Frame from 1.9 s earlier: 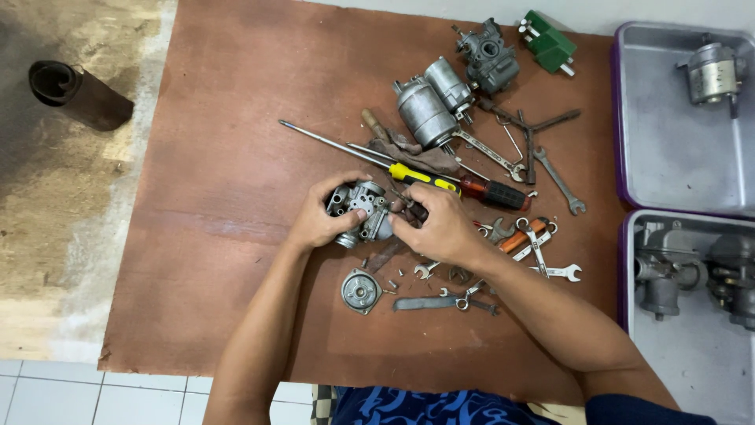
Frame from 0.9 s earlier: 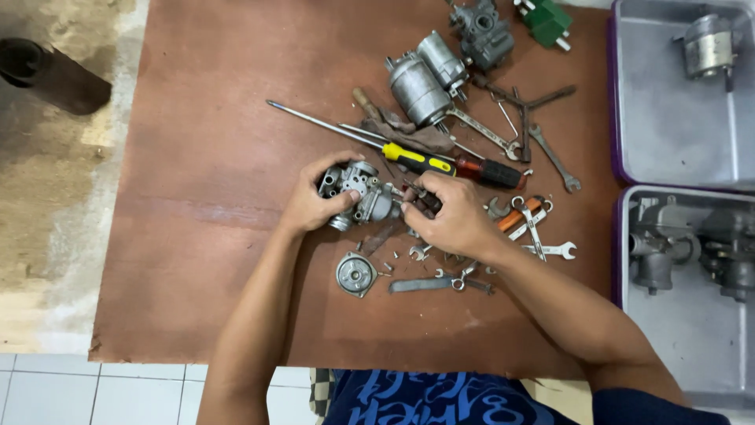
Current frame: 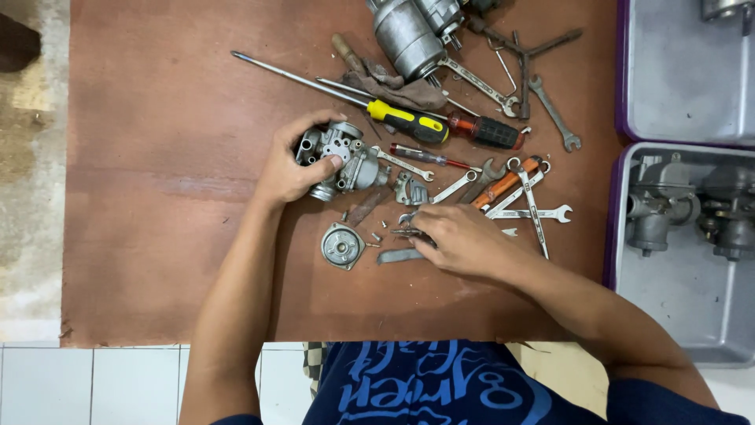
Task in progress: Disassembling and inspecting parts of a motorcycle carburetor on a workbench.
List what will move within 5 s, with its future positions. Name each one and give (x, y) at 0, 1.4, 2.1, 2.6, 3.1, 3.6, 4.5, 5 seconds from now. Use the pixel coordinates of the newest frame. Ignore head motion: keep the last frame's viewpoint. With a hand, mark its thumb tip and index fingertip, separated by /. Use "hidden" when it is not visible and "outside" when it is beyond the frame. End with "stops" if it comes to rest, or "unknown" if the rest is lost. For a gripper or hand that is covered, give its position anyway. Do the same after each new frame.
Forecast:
short brown-handled screwdriver: (415, 234) (394, 174) (394, 160) (404, 151) (409, 152) (417, 175) (408, 193) (411, 196)
left hand: (343, 165)/(340, 122) (317, 159)/(336, 103) (302, 167)/(329, 104) (314, 188)/(340, 113) (344, 182)/(345, 126) (339, 177)/(343, 126) (337, 184)/(344, 133) (336, 186)/(344, 139)
right hand: (418, 240)/(424, 237) (376, 184)/(375, 149) (370, 175)/(374, 155) (377, 163)/(376, 161) (396, 174)/(397, 166) (417, 191)/(403, 165) (412, 197)/(393, 193) (410, 191)/(388, 192)

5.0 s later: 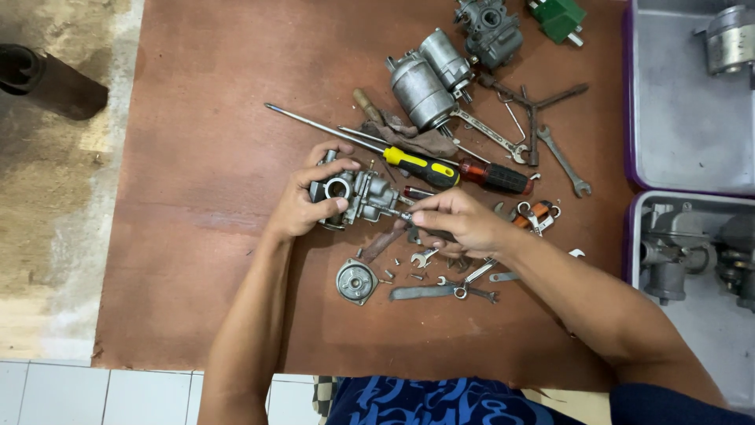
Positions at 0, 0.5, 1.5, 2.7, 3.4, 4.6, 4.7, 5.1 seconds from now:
short brown-handled screwdriver: (419, 221) (416, 220) (420, 219) (413, 205) (415, 209) (418, 188) (429, 186) (429, 186)
left hand: (348, 209)/(357, 166) (353, 208)/(359, 167) (344, 202)/(352, 160) (341, 198)/(350, 164) (343, 197)/(353, 175) (337, 199)/(348, 177) stops
right hand: (418, 216)/(397, 216) (428, 216)/(406, 194) (412, 231)/(399, 205) (406, 211)/(398, 201) (407, 217)/(401, 211) (424, 198)/(419, 182) (435, 192)/(430, 184) (480, 173)/(477, 143)

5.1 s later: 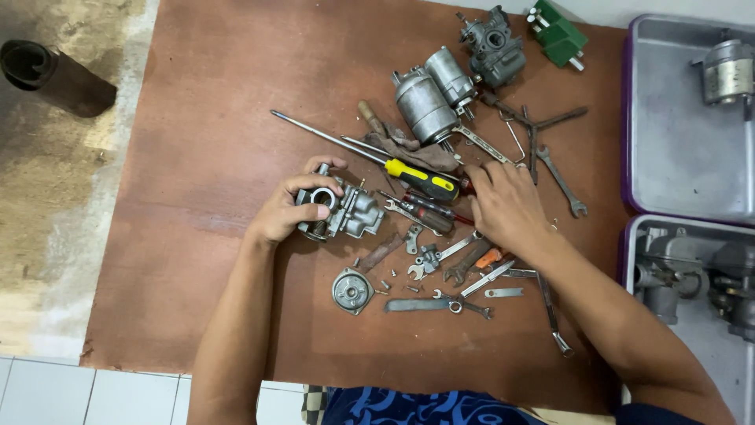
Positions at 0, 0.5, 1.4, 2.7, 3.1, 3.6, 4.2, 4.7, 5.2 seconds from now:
silver carburetor body: (341, 209) (339, 207) (291, 186) (292, 109) (310, 96) (314, 94) stops
long red and black screwdriver: (465, 184) (473, 176) (469, 242) (444, 185) (452, 178) (457, 178) (462, 165) (461, 169) (458, 171)
left hand: (328, 216)/(341, 195) (327, 216)/(340, 194) (288, 194)/(291, 169) (289, 102)/(294, 81) (301, 89)/(313, 70) (306, 90)/(318, 72) (307, 92)/(317, 77) (312, 95)/(321, 72) (312, 93)/(322, 71)
right hand: (473, 196)/(471, 166) (484, 196)/(485, 164) (493, 286)/(479, 234) (475, 201)/(463, 172) (482, 204)/(466, 173) (477, 203)/(461, 175) (474, 186)/(486, 147) (471, 187)/(487, 166) (465, 181)/(481, 159)

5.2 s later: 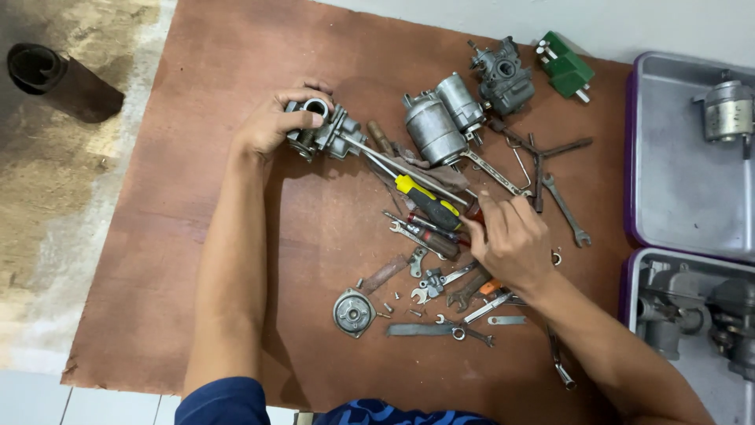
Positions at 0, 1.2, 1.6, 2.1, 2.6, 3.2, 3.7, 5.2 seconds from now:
short brown-handled screwdriver: (428, 237) (428, 237) (428, 237) (428, 237) (424, 237) (406, 194) (391, 177) (394, 175)
long red and black screwdriver: (467, 205) (469, 202) (500, 204) (496, 235) stops
right hand: (467, 213)/(482, 192) (472, 203)/(480, 195) (507, 207)/(511, 201) (470, 225)/(477, 207) (441, 251)/(441, 233) (429, 207)/(425, 191) (409, 187)/(405, 174) (415, 187)/(410, 174)

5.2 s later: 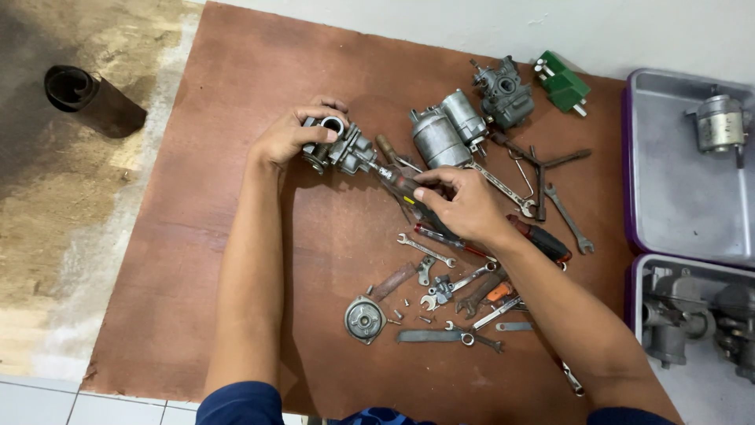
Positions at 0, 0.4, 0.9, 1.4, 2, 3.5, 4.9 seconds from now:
right hand: (421, 194)/(416, 182) (410, 203)/(411, 183) (396, 203)/(392, 176) (393, 190)/(394, 171) (380, 178)/(387, 171) (384, 184)/(377, 167) (385, 173)/(386, 170)

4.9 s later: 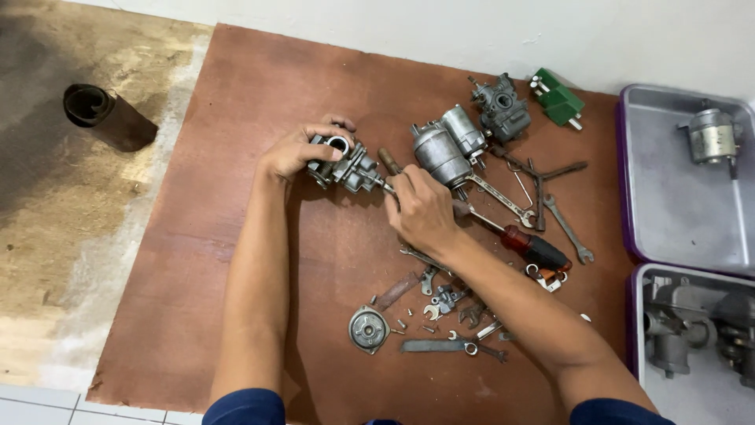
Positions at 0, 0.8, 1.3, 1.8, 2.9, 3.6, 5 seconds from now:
short brown-handled screwdriver: (396, 195) (385, 190) (385, 191) (380, 170) (374, 173) stops
right hand: (389, 184)/(390, 181) (379, 193)/(390, 190) (374, 184)/(380, 181) (363, 171)/(364, 172) (360, 173)/(367, 173) (359, 175)/(366, 174) (356, 179)/(363, 175)

